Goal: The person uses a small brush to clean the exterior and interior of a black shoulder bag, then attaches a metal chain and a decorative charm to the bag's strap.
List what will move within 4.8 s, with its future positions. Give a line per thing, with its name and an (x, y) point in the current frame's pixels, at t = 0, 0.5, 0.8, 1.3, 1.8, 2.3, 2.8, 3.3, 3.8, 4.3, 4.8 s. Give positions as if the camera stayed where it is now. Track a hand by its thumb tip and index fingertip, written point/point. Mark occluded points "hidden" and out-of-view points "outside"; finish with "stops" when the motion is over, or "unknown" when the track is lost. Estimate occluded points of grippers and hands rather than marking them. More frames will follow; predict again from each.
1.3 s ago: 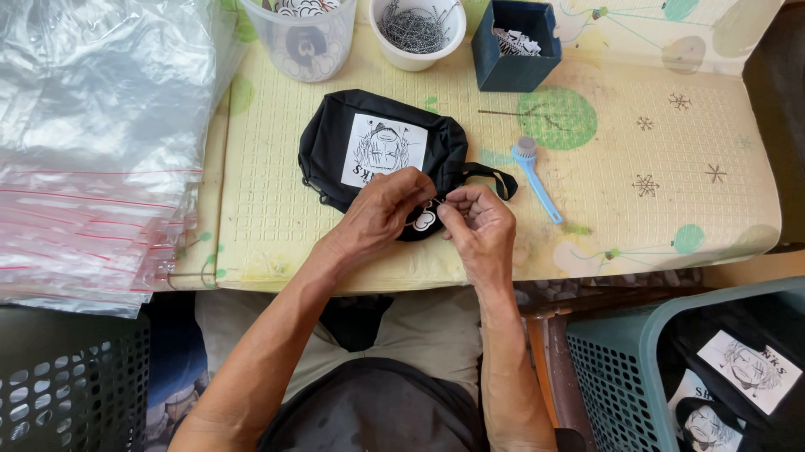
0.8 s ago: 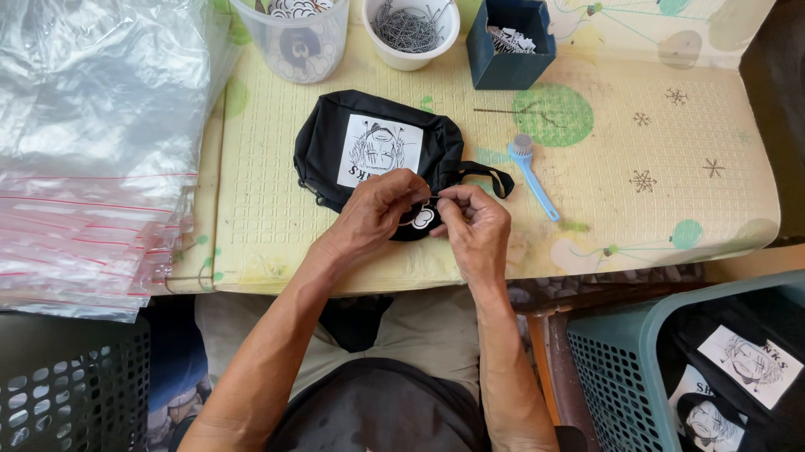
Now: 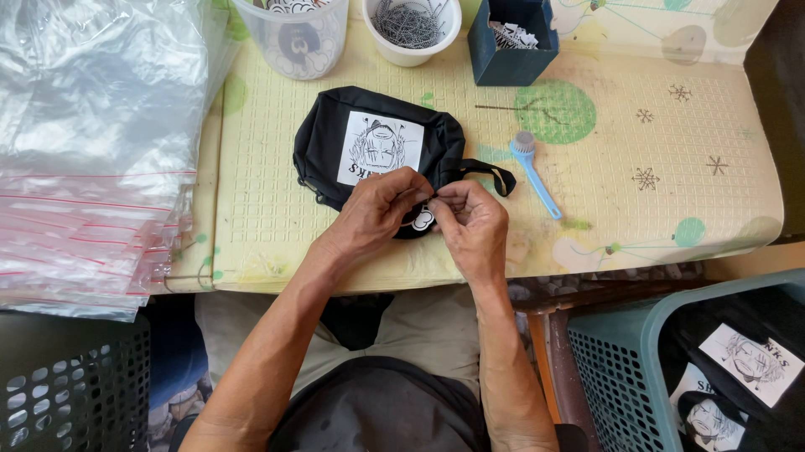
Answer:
skull and crossbones charm: (421, 212) (420, 213) (420, 213) (420, 212) (418, 213) (421, 213) (417, 201) (423, 203) (431, 196) stops
thin metal chain: (431, 198) (429, 200) (429, 200) (425, 198) (423, 197) (430, 189) (454, 201) (452, 217) (461, 223) (465, 225) (448, 229)
left hand: (426, 193)/(430, 195) (421, 197)/(433, 184) (422, 193)/(432, 184) (419, 194)/(423, 174) (422, 193)/(421, 179) (425, 195)/(423, 182) (430, 218)/(440, 199) (433, 227)/(446, 197) (436, 227)/(459, 198) (448, 233)/(465, 202) (435, 226)/(456, 199)
right hand: (432, 203)/(437, 194) (434, 204)/(454, 198) (432, 202)/(453, 200) (432, 199)/(440, 187) (427, 197)/(436, 182) (434, 195)/(431, 190) (465, 204)/(456, 206) (459, 224)/(451, 233) (465, 226)/(454, 238) (469, 224)/(459, 241) (460, 237)/(453, 260)

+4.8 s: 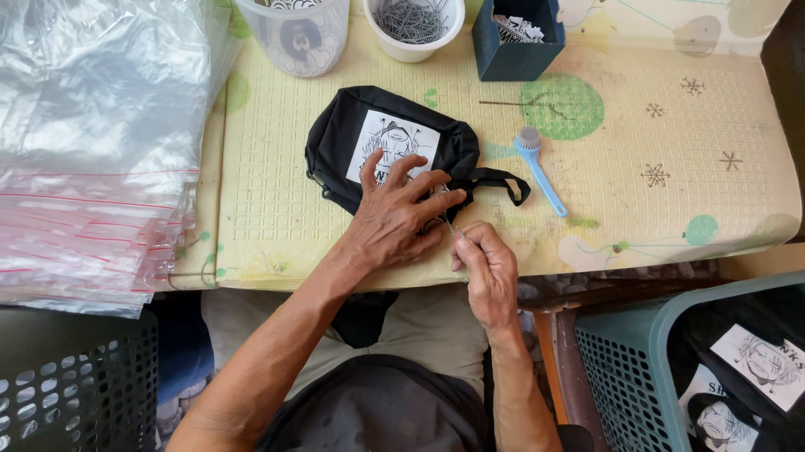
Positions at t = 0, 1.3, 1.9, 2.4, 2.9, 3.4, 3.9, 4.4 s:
small white NAWRI label: hidden hidden hidden hidden hidden outside (396, 120) (370, 146)
left hand: (437, 225)/(459, 197) (447, 224)/(455, 175) (437, 191)/(433, 158) (434, 190)/(433, 159) (429, 187)/(424, 155) (430, 187)/(421, 149) (366, 165)/(345, 123) (333, 145)/(330, 129)
right hand: (462, 236)/(454, 258) (473, 217)/(468, 222) (456, 182)/(462, 171) (523, 87)/(518, 87) (505, 26)/(501, 9) outside (392, 111)/(378, 112) (368, 130)/(358, 135)

